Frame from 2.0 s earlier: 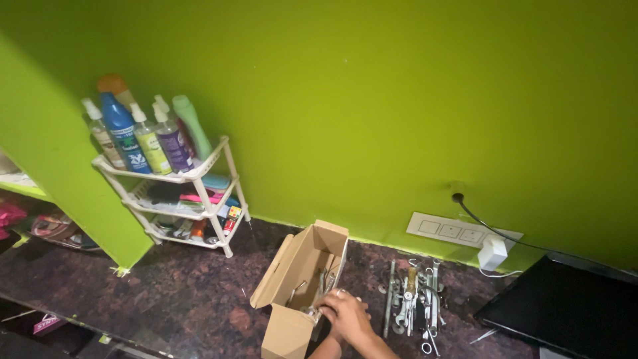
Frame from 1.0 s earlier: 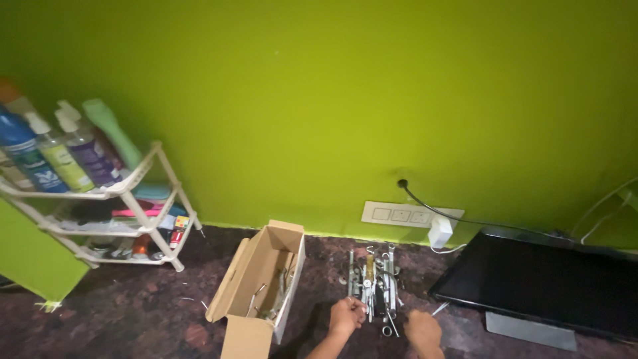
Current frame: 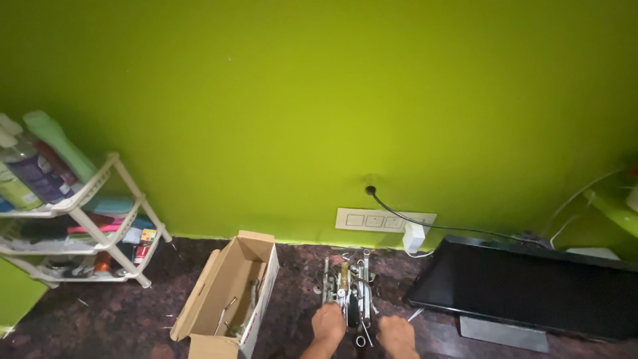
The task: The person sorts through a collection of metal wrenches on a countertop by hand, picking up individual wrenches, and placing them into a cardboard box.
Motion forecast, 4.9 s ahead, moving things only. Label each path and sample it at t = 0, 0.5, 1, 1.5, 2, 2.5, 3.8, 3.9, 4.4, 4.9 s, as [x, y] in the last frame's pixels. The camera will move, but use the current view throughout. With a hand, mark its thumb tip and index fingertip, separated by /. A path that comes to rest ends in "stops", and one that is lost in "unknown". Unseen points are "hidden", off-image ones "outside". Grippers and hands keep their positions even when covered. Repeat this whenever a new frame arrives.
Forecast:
small silver wrench: hidden hidden [347, 321] [346, 314] [342, 306] [327, 301] [249, 318] hidden hidden hidden
left hand: [336, 314]/[337, 313] [337, 317]/[335, 315] [344, 321]/[344, 325] [341, 308]/[340, 309] [336, 297]/[342, 298] [317, 296]/[323, 300] [318, 313]/[321, 316] [317, 312]/[322, 315] [326, 312]/[333, 318] [330, 305]/[337, 309]
right hand: [379, 335]/[385, 329] [380, 339]/[388, 327] [359, 321]/[355, 317] [353, 307]/[350, 311] [348, 314]/[344, 316] [340, 313]/[338, 308] [247, 322]/[248, 317] [251, 318]/[250, 312] [359, 294]/[362, 288] [363, 298]/[365, 291]

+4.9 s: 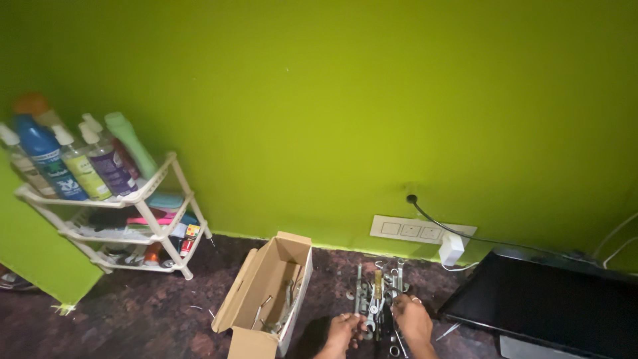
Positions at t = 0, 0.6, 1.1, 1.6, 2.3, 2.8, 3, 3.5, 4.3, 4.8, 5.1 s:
short metal wrench: hidden hidden [387, 295] [367, 305] [366, 310] [317, 271] [289, 272] hidden hidden hidden hidden
left hand: [359, 312]/[366, 317] [357, 309]/[362, 314] [362, 307]/[366, 311] [370, 309]/[369, 305] [362, 313]/[363, 311] [318, 278]/[320, 275] [286, 273]/[287, 272] [273, 294]/[274, 295] [293, 275]/[294, 273] [351, 306]/[351, 307] [354, 308]/[356, 309]
right hand: [393, 309]/[396, 301] [388, 304]/[390, 297] [387, 300]/[389, 294] [370, 302]/[367, 296] [375, 314]/[369, 303] [374, 307]/[368, 300] [377, 306]/[372, 300] [394, 312]/[391, 308] [402, 320]/[402, 314] [405, 312]/[409, 308] [395, 313]/[403, 310]

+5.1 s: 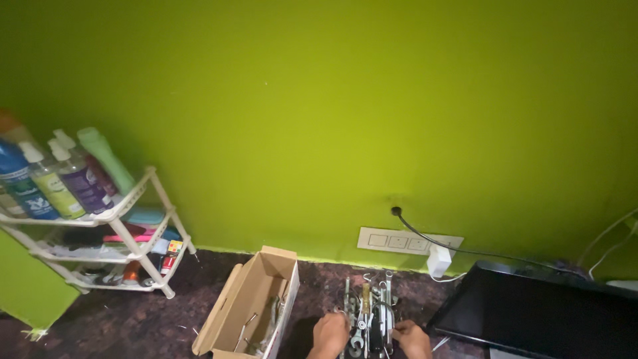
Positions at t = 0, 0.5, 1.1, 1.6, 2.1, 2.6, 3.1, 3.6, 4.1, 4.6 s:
curved metal tool: hidden hidden [350, 309] [361, 316] [362, 322] [334, 304] [308, 303] [253, 303] hidden hidden
left hand: [343, 324]/[346, 325] [345, 327]/[346, 327] [348, 325]/[350, 323] [354, 312]/[354, 300] [348, 321]/[357, 310] [326, 309]/[327, 302] [293, 296]/[294, 292] [250, 307]/[245, 304] [260, 309]/[254, 310] [259, 313]/[258, 313]
right hand: [386, 327]/[394, 323] [386, 325]/[390, 319] [388, 316]/[389, 309] [378, 327]/[377, 321] [374, 334]/[369, 327] [369, 312]/[364, 312] [332, 326]/[327, 319] [342, 330]/[337, 326] [356, 357]/[353, 353] [382, 339]/[383, 333]

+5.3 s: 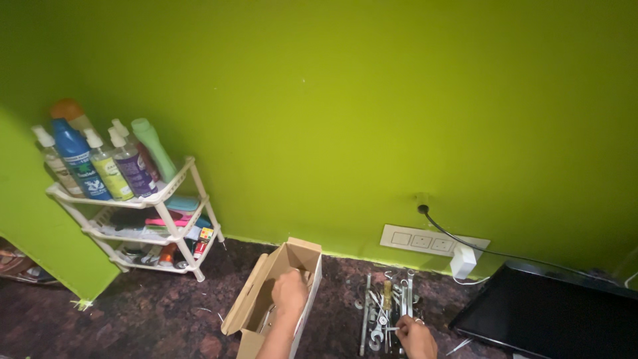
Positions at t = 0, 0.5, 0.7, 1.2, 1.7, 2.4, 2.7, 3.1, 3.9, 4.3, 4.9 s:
thin white-tipped metal tool: [393, 329] [398, 324] [395, 321] [387, 321] [382, 319] [372, 307] [343, 286] [300, 297] hidden hidden hidden
left hand: [297, 279]/[296, 280] [352, 302]/[350, 302] [361, 318]/[363, 316] [375, 332]/[376, 326] [370, 324]/[371, 324] [360, 316]/[362, 315] [339, 295]/[341, 294] [286, 298]/[286, 298] [298, 279]/[294, 281] [361, 309]/[356, 311] [367, 313]/[365, 312]
right hand: [397, 332]/[399, 325] [402, 319]/[403, 315] [403, 319]/[402, 317] [396, 318]/[396, 319] [391, 320]/[390, 320] [392, 318]/[389, 313] [399, 315]/[394, 312] [413, 316]/[410, 315] [401, 331]/[404, 329] [398, 317]/[407, 317] [400, 311]/[412, 312]

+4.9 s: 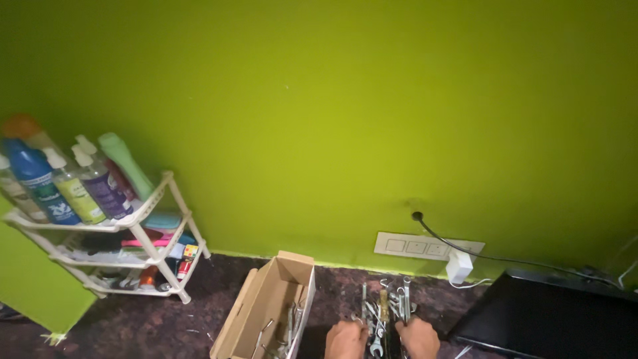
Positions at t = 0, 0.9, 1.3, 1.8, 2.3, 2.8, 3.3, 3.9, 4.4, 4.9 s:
small dark metal tool: hidden [366, 336] [355, 335] [303, 303] hidden hidden hidden hidden hidden hidden
slim silver wrench: hidden hidden hidden hidden hidden hidden hidden [395, 319] [392, 326] [374, 320]
left hand: [365, 331]/[363, 330] [356, 335]/[356, 329] [354, 335]/[353, 332] [306, 307]/[303, 301] [282, 327]/[284, 323] [281, 326]/[282, 325] [326, 305]/[326, 303] [353, 342]/[353, 343] [354, 347]/[353, 346] [367, 327]/[367, 318]
right hand: [398, 324]/[410, 323] [379, 337]/[376, 335] [363, 341]/[362, 338] [388, 338]/[385, 338] [406, 346]/[404, 345] [405, 343]/[403, 342] [399, 341]/[399, 337] [387, 335]/[391, 331] [393, 333]/[399, 329] [390, 338]/[390, 336]

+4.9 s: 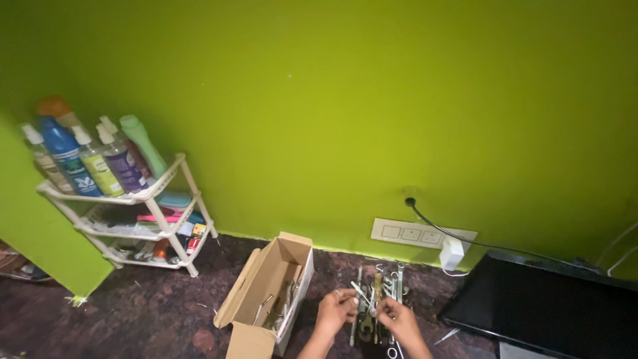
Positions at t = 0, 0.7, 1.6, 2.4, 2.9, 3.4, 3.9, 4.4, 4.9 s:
slim silver wrench: [363, 295] [351, 279] [283, 286] hidden hidden hidden hidden hidden hidden
left hand: [355, 301]/[356, 294] [353, 295]/[353, 293] [273, 293]/[273, 295] [278, 294]/[278, 295] [326, 282]/[332, 281] [357, 319]/[361, 314] [355, 325]/[362, 315] [359, 320]/[365, 314] [361, 322]/[364, 313]
right hand: [376, 313]/[377, 310] [367, 306]/[365, 307] [390, 325]/[391, 314] [393, 331]/[391, 319] [393, 329]/[391, 317] [387, 334]/[387, 318] [388, 336]/[387, 319] [380, 333]/[386, 313] [378, 327]/[384, 306]

